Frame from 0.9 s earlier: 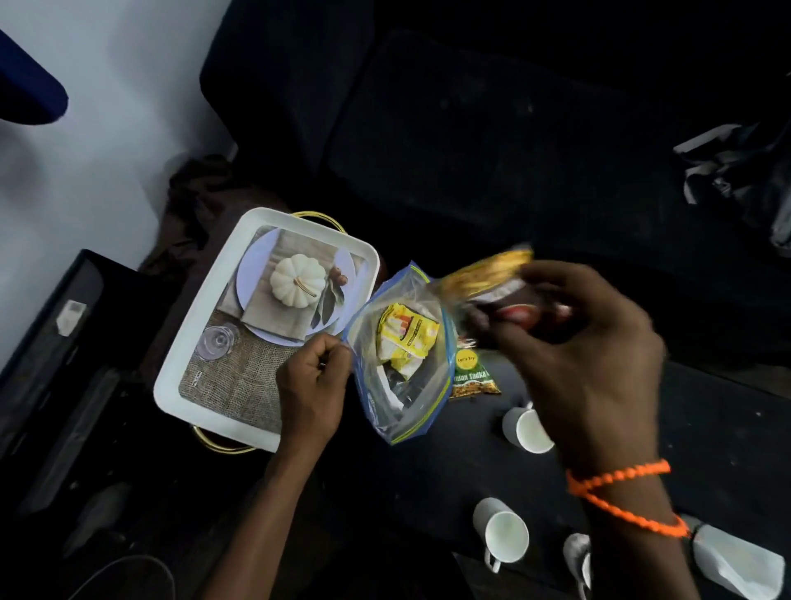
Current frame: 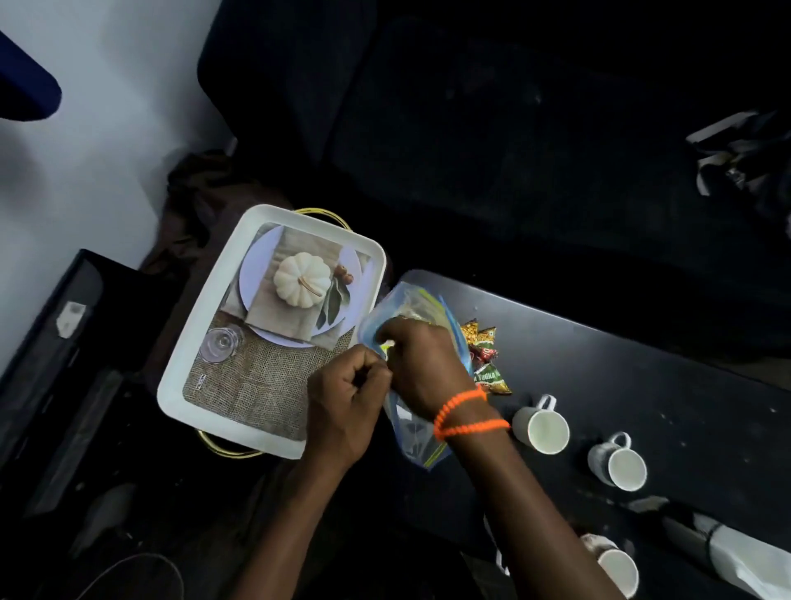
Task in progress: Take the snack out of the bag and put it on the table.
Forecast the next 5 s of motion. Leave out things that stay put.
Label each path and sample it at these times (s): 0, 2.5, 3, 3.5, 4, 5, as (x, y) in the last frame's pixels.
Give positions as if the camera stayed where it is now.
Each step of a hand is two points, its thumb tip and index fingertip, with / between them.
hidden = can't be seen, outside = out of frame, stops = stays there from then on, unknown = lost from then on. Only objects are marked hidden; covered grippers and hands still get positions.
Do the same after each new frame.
clear zip bag with blue seal: (414, 369) hidden (330, 329) (417, 337) (518, 339) outside
yellow snack packet: (389, 346) (428, 322) (444, 323) stops
right hand: (393, 351)/(376, 334) (428, 344)/(434, 314) (377, 341)/(394, 286) (480, 331)/(478, 328) (625, 436)/(659, 352) outside

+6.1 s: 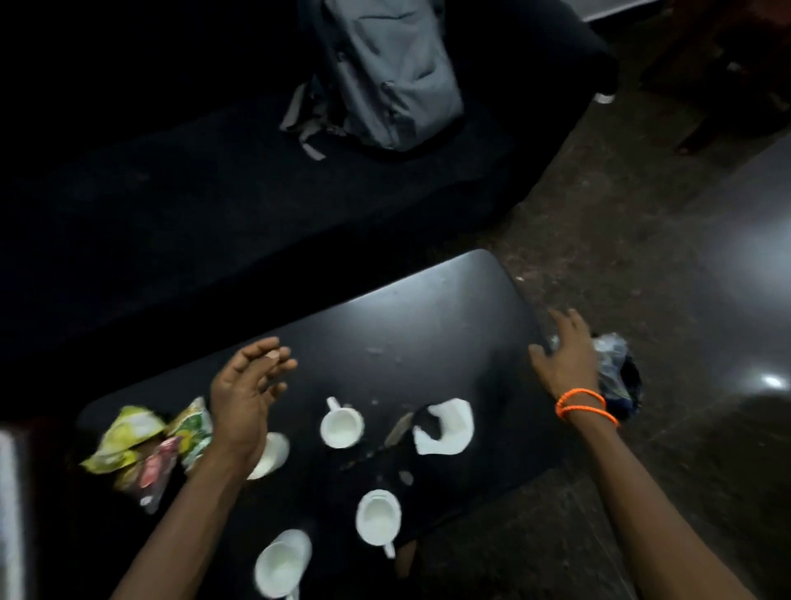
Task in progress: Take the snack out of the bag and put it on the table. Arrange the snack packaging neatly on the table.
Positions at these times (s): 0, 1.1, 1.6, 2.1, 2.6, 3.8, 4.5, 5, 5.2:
yellow snack packet: (122, 439) (122, 439) (132, 429) (115, 438) (115, 438) (148, 389) (300, 350) (294, 363) (295, 364)
green snack packet: (192, 433) (192, 433) (185, 431) (205, 390) (220, 389) (206, 397) stops
left hand: (273, 357)/(276, 344) (46, 542)/(10, 532) (108, 427)/(90, 419) (180, 392)/(181, 364) (220, 411)/(213, 367) (122, 397)/(144, 373) (233, 356)/(234, 342) (291, 390)/(290, 349) (291, 392)/(290, 349)
right hand: (535, 350)/(556, 315) (170, 418)/(174, 390) (180, 446)/(201, 395) (206, 404)/(230, 360) (227, 399)/(229, 366) (161, 391)/(177, 374) (301, 385)/(298, 363) (293, 373)/(294, 341) (295, 377)/(292, 344)

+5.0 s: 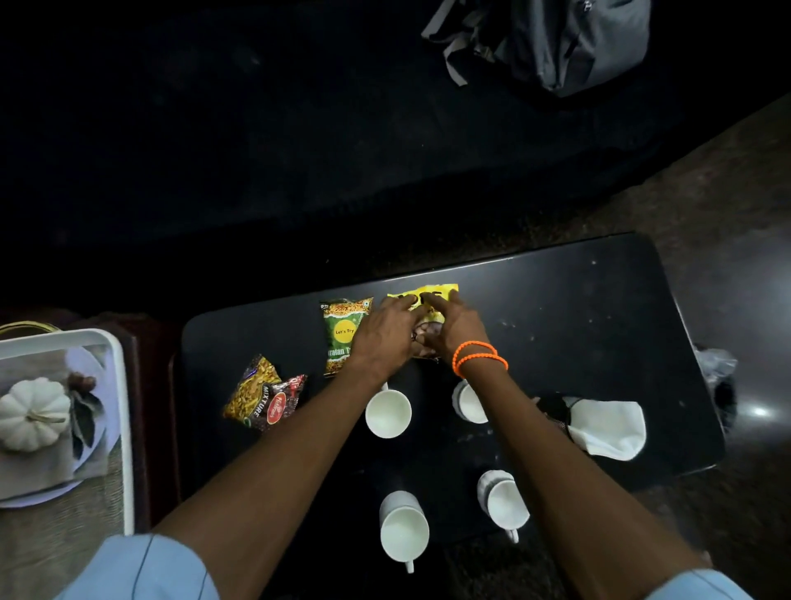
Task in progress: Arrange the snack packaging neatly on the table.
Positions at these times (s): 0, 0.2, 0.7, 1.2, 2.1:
brown and red snack packet: (265, 396) (265, 396) (265, 396) (244, 381) (509, 307)
left hand: (425, 350)/(425, 304) (421, 351)/(423, 303) (282, 343)/(254, 328) (255, 375)/(244, 376) (441, 331)/(445, 288)
right hand: (427, 331)/(427, 295) (427, 336)/(424, 298) (349, 327)/(352, 302) (247, 378)/(274, 372) (503, 332)/(512, 285)

